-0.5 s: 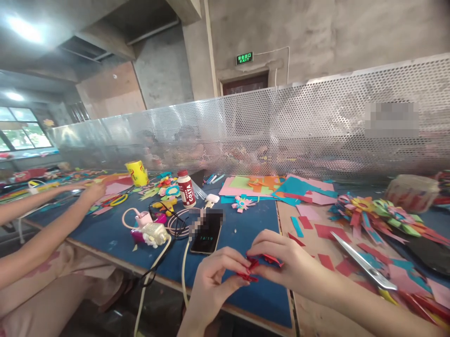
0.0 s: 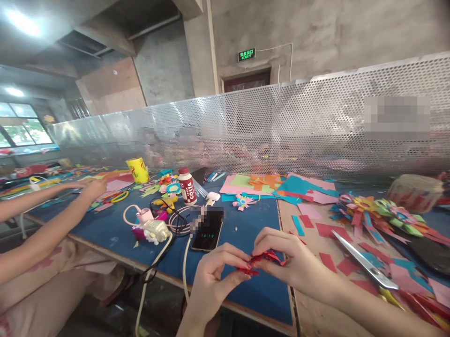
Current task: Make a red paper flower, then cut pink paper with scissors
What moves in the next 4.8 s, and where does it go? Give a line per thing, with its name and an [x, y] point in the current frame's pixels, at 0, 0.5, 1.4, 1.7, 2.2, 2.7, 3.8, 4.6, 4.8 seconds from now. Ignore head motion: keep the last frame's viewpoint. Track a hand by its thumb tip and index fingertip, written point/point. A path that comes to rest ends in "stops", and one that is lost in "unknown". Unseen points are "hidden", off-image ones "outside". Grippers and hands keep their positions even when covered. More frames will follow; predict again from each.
red paper flower: [249, 267] [241, 254] [244, 248] [245, 249] [246, 249] [247, 250] [248, 246] [248, 250] [247, 255]
folded red paper petal: [267, 256] [257, 248] [252, 244] [252, 244] [252, 243] [253, 244] [253, 244] hidden hidden
left hand: [249, 273]/[251, 272] [241, 258]/[242, 259] [245, 250]/[246, 253] [245, 251]/[247, 255] [246, 250]/[247, 256] [249, 251]/[250, 258] [251, 249]/[252, 253] [251, 252]/[252, 256] [250, 253]/[253, 256]
right hand: [254, 265]/[253, 263] [259, 251]/[262, 259] [258, 242]/[260, 257] [258, 243]/[260, 257] [259, 244]/[260, 258] [258, 244]/[260, 260] [257, 245]/[257, 258] [256, 250]/[259, 259] [256, 254]/[258, 263]

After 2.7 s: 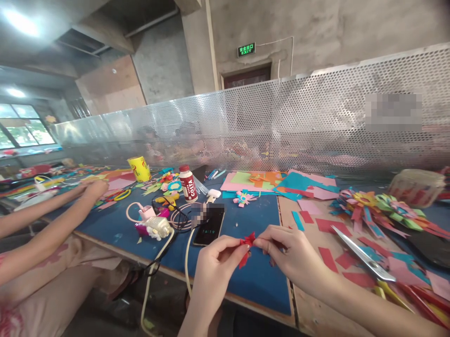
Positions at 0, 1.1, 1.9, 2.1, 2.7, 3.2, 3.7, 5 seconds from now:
red paper flower: [246, 244] [247, 240] [247, 244] [246, 249] [243, 245] [245, 248] [263, 262] [183, 250]
left hand: [248, 245]/[249, 252] [250, 243]/[251, 248] [250, 246]/[251, 250] [249, 247]/[252, 250] [249, 246]/[249, 246] [244, 237]/[241, 252] [255, 254]/[251, 271] [184, 248]/[185, 246]
right hand: [257, 239]/[259, 254] [256, 239]/[256, 252] [255, 244]/[258, 253] [255, 248]/[257, 257] [254, 245]/[253, 252] [256, 248]/[257, 253] [258, 276]/[266, 292] [190, 203]/[194, 199]

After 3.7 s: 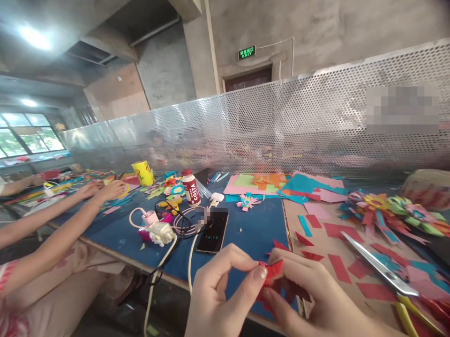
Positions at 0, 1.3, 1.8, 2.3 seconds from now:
yellow hot glue gun: [171, 202] [171, 202] [172, 202] [162, 182]
red paper flower: [270, 275] [186, 259] [178, 264] [170, 270]
left hand: [262, 267]/[257, 285] [186, 257]/[188, 254] unknown
right hand: [265, 290]/[274, 310] [193, 208]/[197, 204] [166, 209]/[169, 204] [166, 187]/[168, 185]

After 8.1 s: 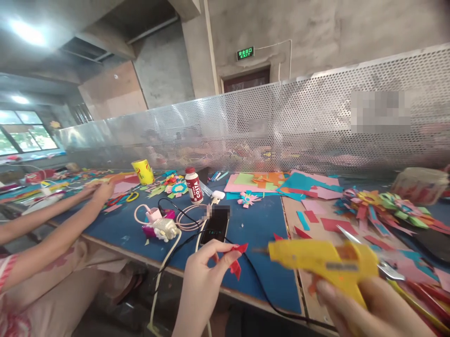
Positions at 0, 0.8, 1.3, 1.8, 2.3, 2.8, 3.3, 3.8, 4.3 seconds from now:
yellow hot glue gun: [325, 262] [174, 188] [175, 203] stops
red paper flower: [238, 256] hidden hidden [265, 245] [266, 247] [271, 244] stops
folded red paper petal: [302, 233] [302, 233] [302, 233] [298, 231] [293, 229] [295, 235] [290, 236] [283, 239] [281, 239]
right hand: [313, 278]/[315, 289] [176, 192]/[180, 192] [224, 192]/[230, 199] unknown

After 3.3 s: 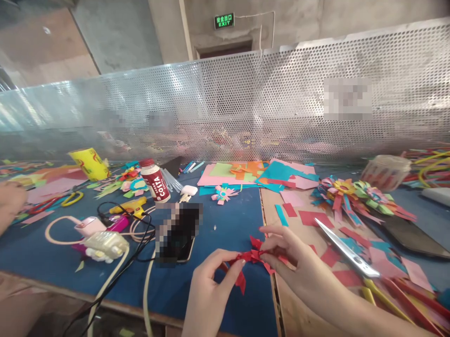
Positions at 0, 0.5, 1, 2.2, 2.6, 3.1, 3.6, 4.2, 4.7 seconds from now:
red paper flower: [244, 262] [247, 263] [247, 263] [247, 264] [247, 264] [246, 263] [246, 263] [251, 274] [252, 283]
folded red paper petal: [267, 254] [259, 258] [256, 257] [254, 257] [253, 257] [253, 257] [253, 257] hidden hidden
left hand: [241, 259]/[245, 263] [244, 261]/[247, 269] [245, 261]/[249, 268] [245, 262]/[247, 268] [244, 262]/[247, 267] [244, 262]/[246, 268] [244, 262]/[246, 269] [243, 277]/[246, 280] [245, 282]/[251, 287]
right hand: [265, 254]/[259, 234] [264, 259]/[262, 240] [264, 260]/[261, 242] [262, 261]/[262, 249] [262, 261]/[262, 250] [258, 261]/[260, 249] [259, 261]/[259, 253] [259, 281]/[251, 264] [263, 288]/[253, 290]

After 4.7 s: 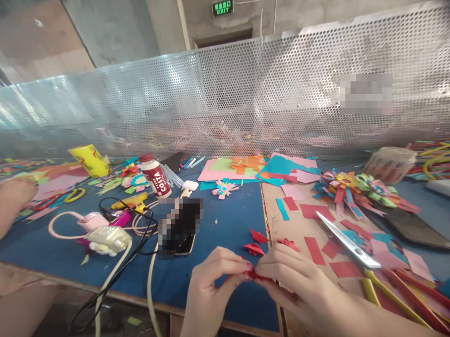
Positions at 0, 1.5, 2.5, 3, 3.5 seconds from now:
yellow hot glue gun: [132, 201] [132, 201] [132, 201] [127, 204] [116, 183]
red paper flower: [253, 274] [254, 271] [213, 283] hidden hidden
left hand: [246, 274]/[253, 278] [247, 267]/[250, 266] [209, 274]/[208, 280] unknown
right hand: [264, 279]/[254, 281] [257, 268]/[254, 268] [216, 215]/[213, 223] [128, 207]/[134, 201] [116, 196]/[125, 186]

